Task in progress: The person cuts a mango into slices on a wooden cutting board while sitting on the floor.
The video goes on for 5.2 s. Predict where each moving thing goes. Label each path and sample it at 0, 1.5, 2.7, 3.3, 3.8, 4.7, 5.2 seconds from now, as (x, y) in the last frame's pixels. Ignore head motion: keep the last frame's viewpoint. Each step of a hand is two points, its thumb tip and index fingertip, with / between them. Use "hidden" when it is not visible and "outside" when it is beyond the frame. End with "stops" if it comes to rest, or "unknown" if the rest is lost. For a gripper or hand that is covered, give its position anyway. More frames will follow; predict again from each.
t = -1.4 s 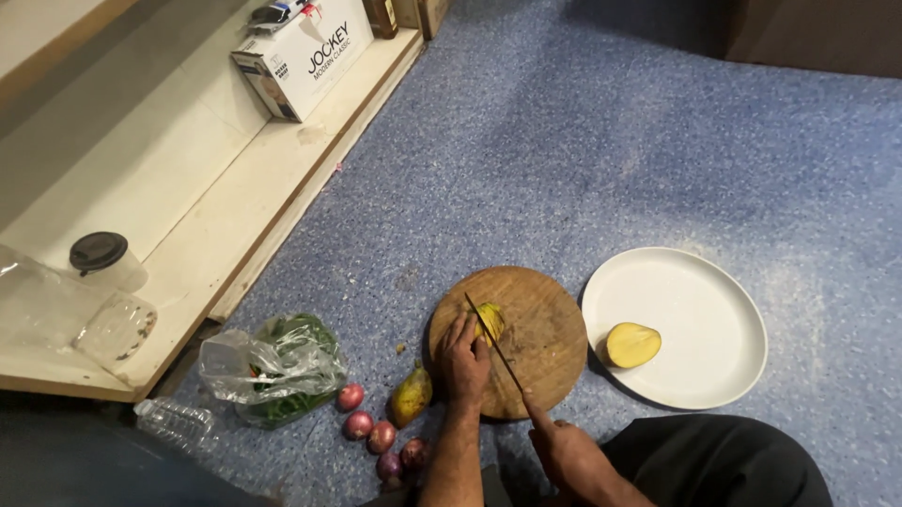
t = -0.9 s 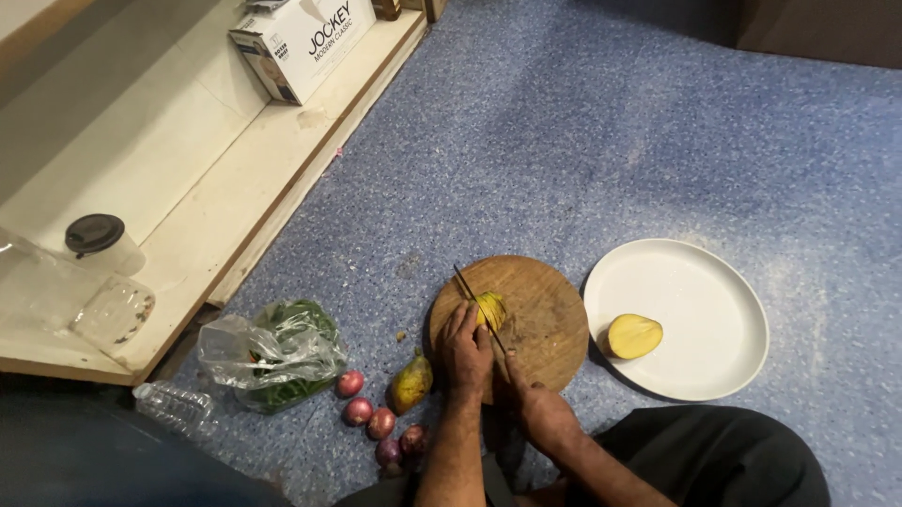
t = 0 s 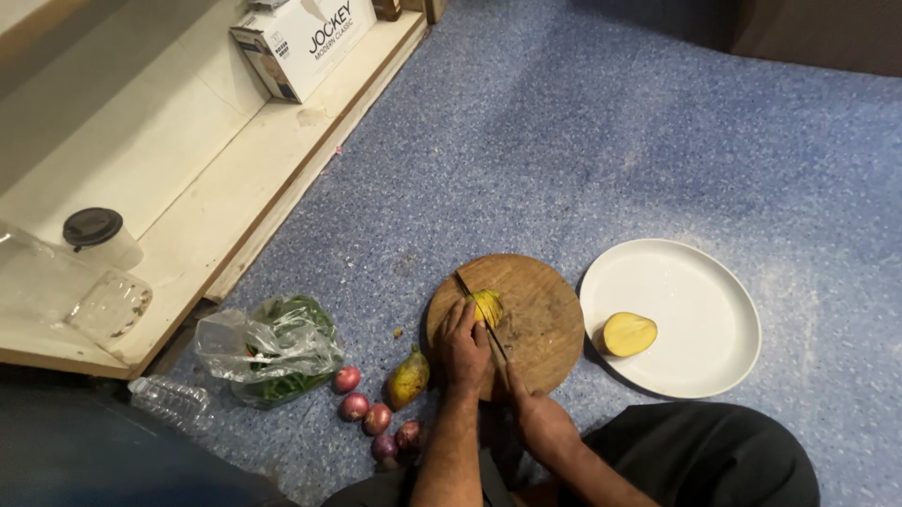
long kitchen knife: (496, 344) (510, 360) (490, 329) (500, 341) (493, 334) (537, 395) (510, 363)
right hand: (525, 409)/(516, 360) (536, 437)/(535, 384) (512, 392)/(509, 349) (527, 419)/(516, 382) (524, 396)/(506, 363) (579, 476)/(559, 443) (535, 439)/(527, 397)

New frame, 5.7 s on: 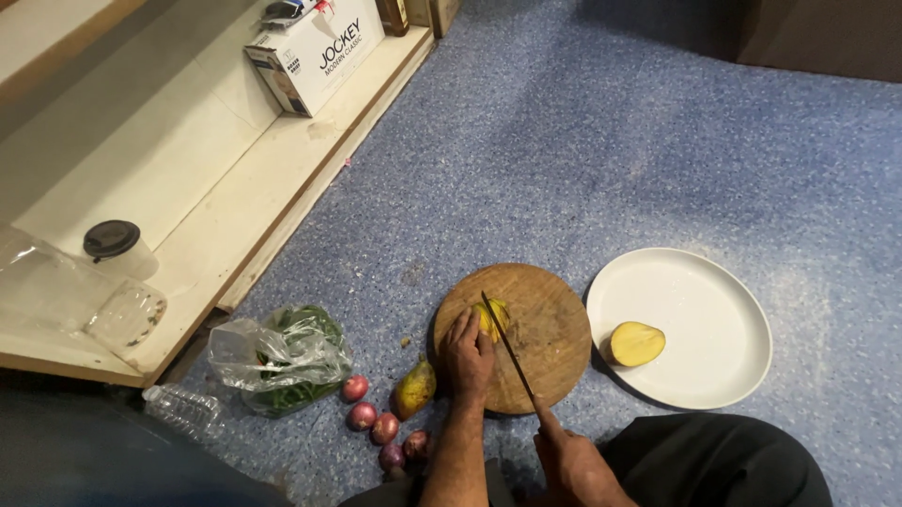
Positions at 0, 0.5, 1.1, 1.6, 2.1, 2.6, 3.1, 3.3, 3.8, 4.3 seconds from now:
long kitchen knife: (520, 370) (513, 371) (503, 350) (502, 353) (504, 355) (498, 351) (530, 397) (546, 424) (519, 366) (513, 373)
right hand: (538, 445)/(539, 392) (540, 452)/(527, 413) (525, 421)/(518, 378) (530, 425)/(521, 392) (533, 421)/(521, 391) (525, 420)/(517, 382) (570, 486)/(559, 433) (591, 491)/(566, 452) (544, 445)/(545, 395) (533, 454)/(538, 400)

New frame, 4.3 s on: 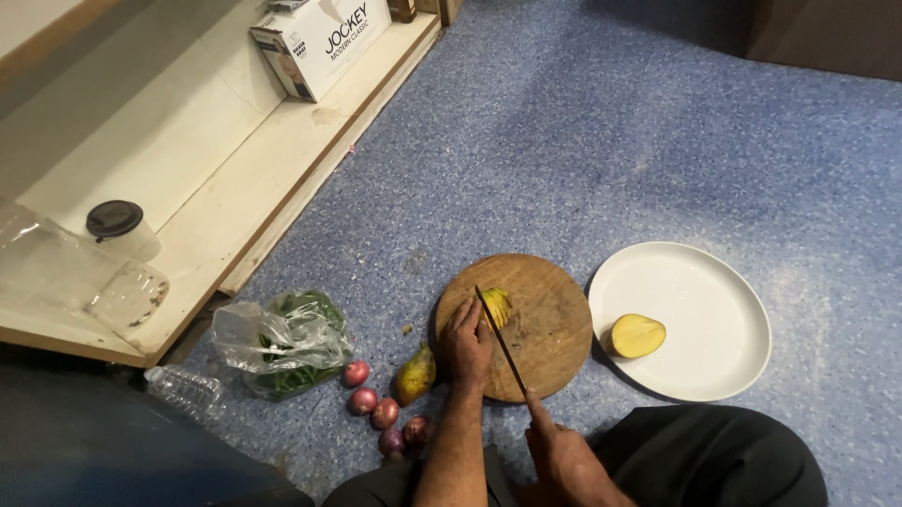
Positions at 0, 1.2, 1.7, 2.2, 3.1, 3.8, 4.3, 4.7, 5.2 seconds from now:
long kitchen knife: (513, 365) (505, 356) (492, 334) (528, 394) (511, 360) (499, 347) (490, 332) (501, 356) (508, 364)
right hand: (531, 444)/(536, 392) (523, 428)/(523, 378) (518, 392)/(511, 347) (551, 487)/(556, 420) (541, 439)/(528, 408) (520, 419)/(520, 369) (509, 391)/(510, 350) (524, 428)/(521, 381) (534, 443)/(529, 390)

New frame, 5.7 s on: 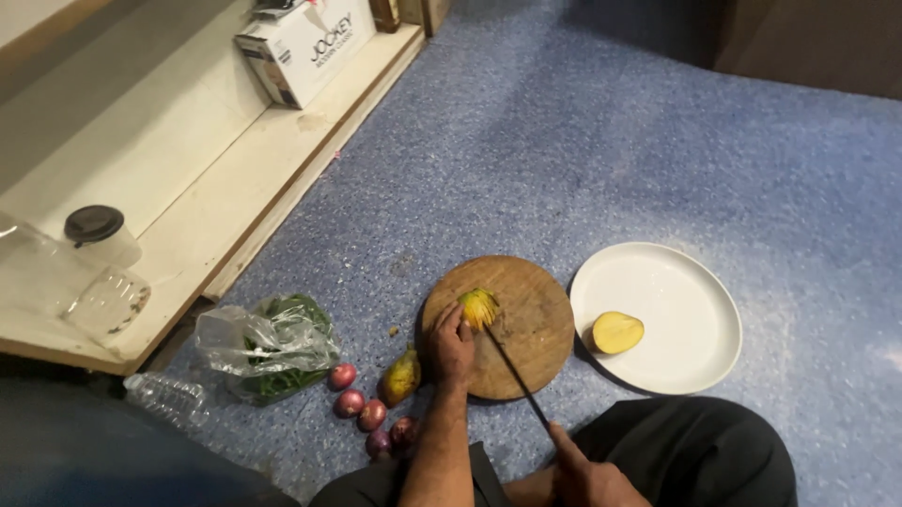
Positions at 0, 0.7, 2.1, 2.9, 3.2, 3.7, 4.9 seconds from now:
long kitchen knife: (528, 394) (500, 360) (491, 355) (505, 369) (525, 388) (561, 333) (549, 335)
left hand: (464, 319)/(459, 302) (462, 318)/(459, 301) (460, 318)/(456, 302) (462, 316)/(457, 302) (462, 316)/(457, 300) (498, 314)/(469, 276) (503, 321)/(482, 308)
right hand: (570, 473)/(559, 424) (521, 434)/(515, 387) (513, 421)/(515, 376) (524, 461)/(530, 395) (571, 468)/(559, 419) (569, 390)/(567, 381) (574, 377)/(580, 364)

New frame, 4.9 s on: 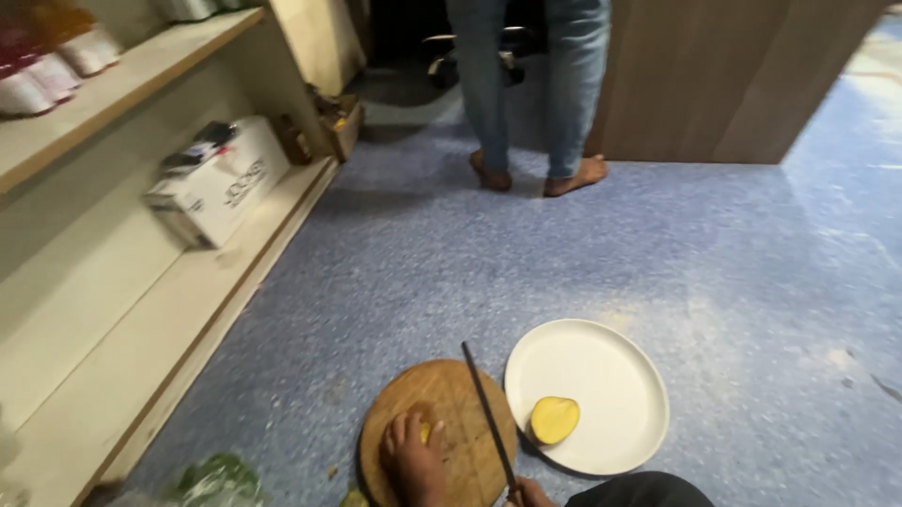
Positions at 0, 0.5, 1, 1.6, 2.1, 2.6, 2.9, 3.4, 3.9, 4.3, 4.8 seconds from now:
long kitchen knife: (495, 428) (503, 420) (493, 422) (482, 452) (481, 457) (475, 457) (477, 458) (479, 454) (458, 442) stops
yellow-green mango half, skin side up: (420, 434) (425, 429) (427, 414) (420, 419) (417, 420) (416, 419) (417, 419) (418, 412) (411, 408) stops
left hand: (443, 424)/(420, 413) (445, 442)/(425, 390) (450, 426)/(411, 392) (436, 447)/(402, 394) (427, 443)/(396, 396) (433, 438)/(401, 389) (430, 438)/(399, 386) (431, 434)/(397, 386) (424, 425)/(405, 389) stops
right hand: (526, 474)/(531, 455) (516, 488)/(519, 466) (514, 501)/(518, 466) outside/(508, 487) outside outside/(501, 479) outside/(499, 474) outside/(501, 482) outside/(488, 502) outside/(476, 464) outside/(476, 489)

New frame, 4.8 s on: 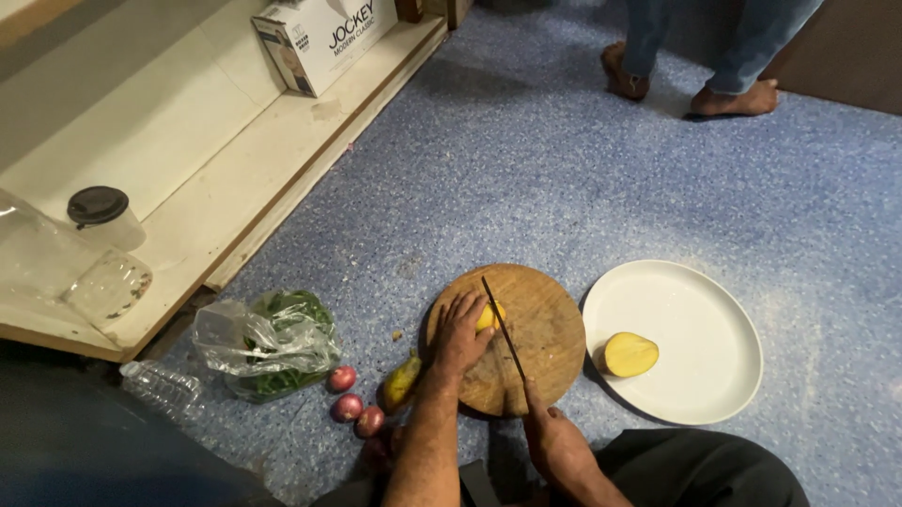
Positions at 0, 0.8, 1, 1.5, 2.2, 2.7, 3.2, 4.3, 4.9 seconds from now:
long kitchen knife: (514, 356) (504, 332) (518, 365) (551, 396) (514, 366) (511, 358) (494, 318) (537, 369) (514, 359)
right hand: (539, 429)/(529, 404) (522, 398)/(522, 351) (533, 440)/(537, 392) (571, 481)/(572, 429) (540, 453)/(539, 437) (531, 443)/(524, 416) (507, 384)/(496, 347) (549, 453)/(556, 400) (527, 434)/(532, 384)

